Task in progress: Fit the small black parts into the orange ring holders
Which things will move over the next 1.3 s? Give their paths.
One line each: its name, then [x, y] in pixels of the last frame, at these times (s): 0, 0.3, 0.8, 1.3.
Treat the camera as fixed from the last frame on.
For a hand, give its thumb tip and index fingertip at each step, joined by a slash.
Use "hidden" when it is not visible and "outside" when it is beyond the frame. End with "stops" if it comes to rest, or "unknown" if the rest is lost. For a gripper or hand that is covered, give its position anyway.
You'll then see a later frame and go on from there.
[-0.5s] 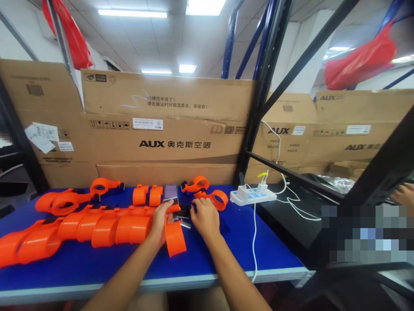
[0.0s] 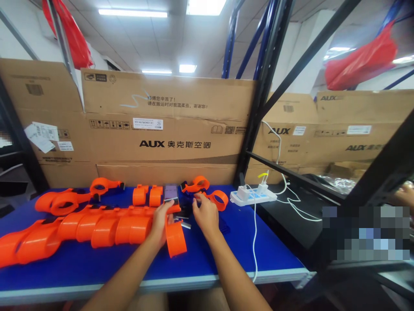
small dark hand tool: [197, 202] [186, 209] [194, 202] [189, 211]
right hand: [195, 199]/[193, 195] [182, 208]/[177, 197] [190, 201]/[190, 195] [189, 208]/[186, 207]

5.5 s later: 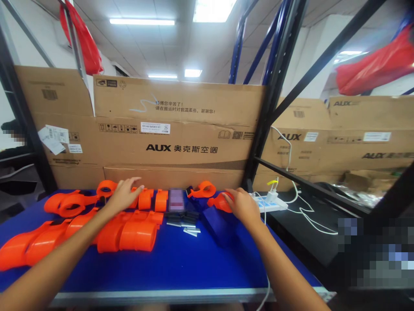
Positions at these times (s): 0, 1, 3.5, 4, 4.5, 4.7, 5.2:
orange ring holder: [223, 202] [180, 223] [178, 230] [178, 229] [178, 228] [178, 228] [181, 233]
dark blue film sheet: [219, 226] [219, 226] [219, 226] [212, 213] [233, 230] [241, 237] [241, 237]
left hand: [143, 187]/[141, 179] [178, 201]/[180, 199] [174, 200]/[180, 202] unknown
right hand: [225, 194]/[226, 191] [194, 198]/[192, 195] [189, 209]/[183, 210] [224, 188]/[219, 186] [235, 211]/[235, 212] [202, 202]/[199, 196] [186, 208]/[184, 199]

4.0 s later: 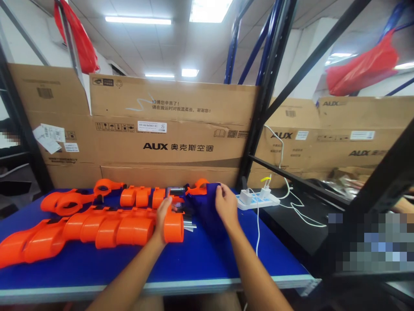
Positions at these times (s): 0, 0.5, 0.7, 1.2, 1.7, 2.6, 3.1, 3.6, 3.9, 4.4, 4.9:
orange ring holder: [175, 224] [175, 224] [175, 224] [178, 228] [178, 233] [176, 229] [178, 231] [177, 232] [179, 234] [179, 236] [172, 229]
dark blue film sheet: [207, 207] [227, 224] [233, 229] stops
small dark hand tool: hidden hidden hidden [187, 206] [190, 208] [186, 209] [186, 208] [191, 210] [192, 208] [191, 208] [198, 202]
right hand: [219, 185]/[215, 183] [230, 206]/[230, 208] [198, 198]/[195, 192] [182, 204]/[181, 195] [186, 207]/[181, 202] [185, 208]/[181, 197] [186, 213]/[181, 199] [188, 207]/[183, 198] [187, 209]/[185, 197] [189, 207]/[184, 199] [193, 196]/[193, 195]

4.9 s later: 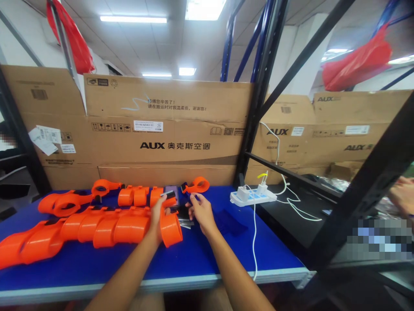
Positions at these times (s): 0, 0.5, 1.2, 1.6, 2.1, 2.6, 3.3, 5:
orange ring holder: [170, 226] [173, 227] [170, 222] [171, 224] [175, 229] [178, 234] [176, 233] [169, 229]
small dark hand tool: [196, 200] [195, 200] [193, 200] [186, 210] hidden hidden hidden hidden
left hand: [167, 194]/[169, 201] [171, 196]/[171, 201] [167, 193]/[170, 195] [169, 194]/[169, 200] [176, 198]/[174, 203] [180, 201]/[178, 205] [181, 200]/[181, 203] [164, 194]/[169, 206]
right hand: [191, 194]/[191, 193] [192, 194]/[190, 191] [188, 201]/[187, 196] [187, 211]/[184, 209] [185, 201]/[182, 199] [183, 199]/[181, 199] [185, 198]/[184, 199] [177, 214]/[177, 218]

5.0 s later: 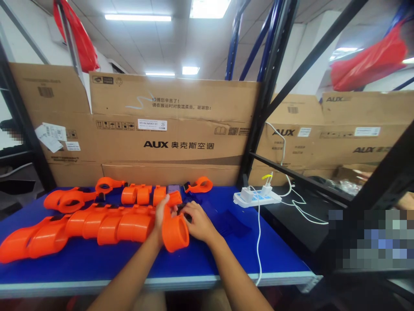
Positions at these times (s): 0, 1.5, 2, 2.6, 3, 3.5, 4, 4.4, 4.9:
orange ring holder: [175, 229] [220, 201] stops
orange ring holder: [201, 185] [201, 185] [199, 183] [197, 185] [199, 181] [201, 169] [174, 214] [175, 227] [175, 229]
left hand: [168, 193]/[172, 205] [179, 197]/[186, 202] [188, 202]/[191, 208] [188, 201]/[190, 207] [188, 200]/[190, 207] [184, 198]/[183, 196] [165, 193]/[166, 190] [174, 198]/[176, 201] [176, 200]/[176, 204]
right hand: [180, 214]/[180, 217] [219, 193]/[226, 191] [203, 179]/[208, 174] [197, 181]/[207, 178] [200, 177]/[209, 174] [204, 165]/[213, 160] [184, 195]/[185, 196] [184, 203]/[183, 205] [184, 206]/[186, 213]

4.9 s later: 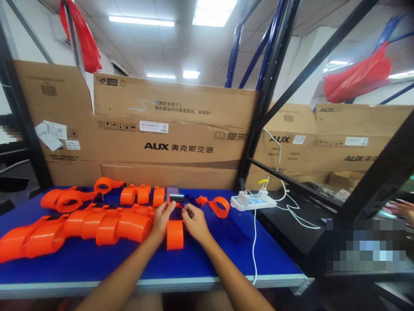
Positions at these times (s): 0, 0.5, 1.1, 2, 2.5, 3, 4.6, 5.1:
orange ring holder: [175, 231] [177, 230] [179, 230] [162, 221] hidden hidden [176, 235] [178, 236]
left hand: [175, 202]/[175, 206] [176, 201]/[176, 207] [176, 202]/[177, 206] [157, 193]/[165, 199] unknown
right hand: [183, 208]/[184, 215] [185, 208]/[188, 219] [187, 208]/[191, 218] [189, 205]/[190, 213] [187, 229]/[186, 231] [188, 215]/[183, 211] [184, 213]/[181, 201] [186, 215]/[183, 200]

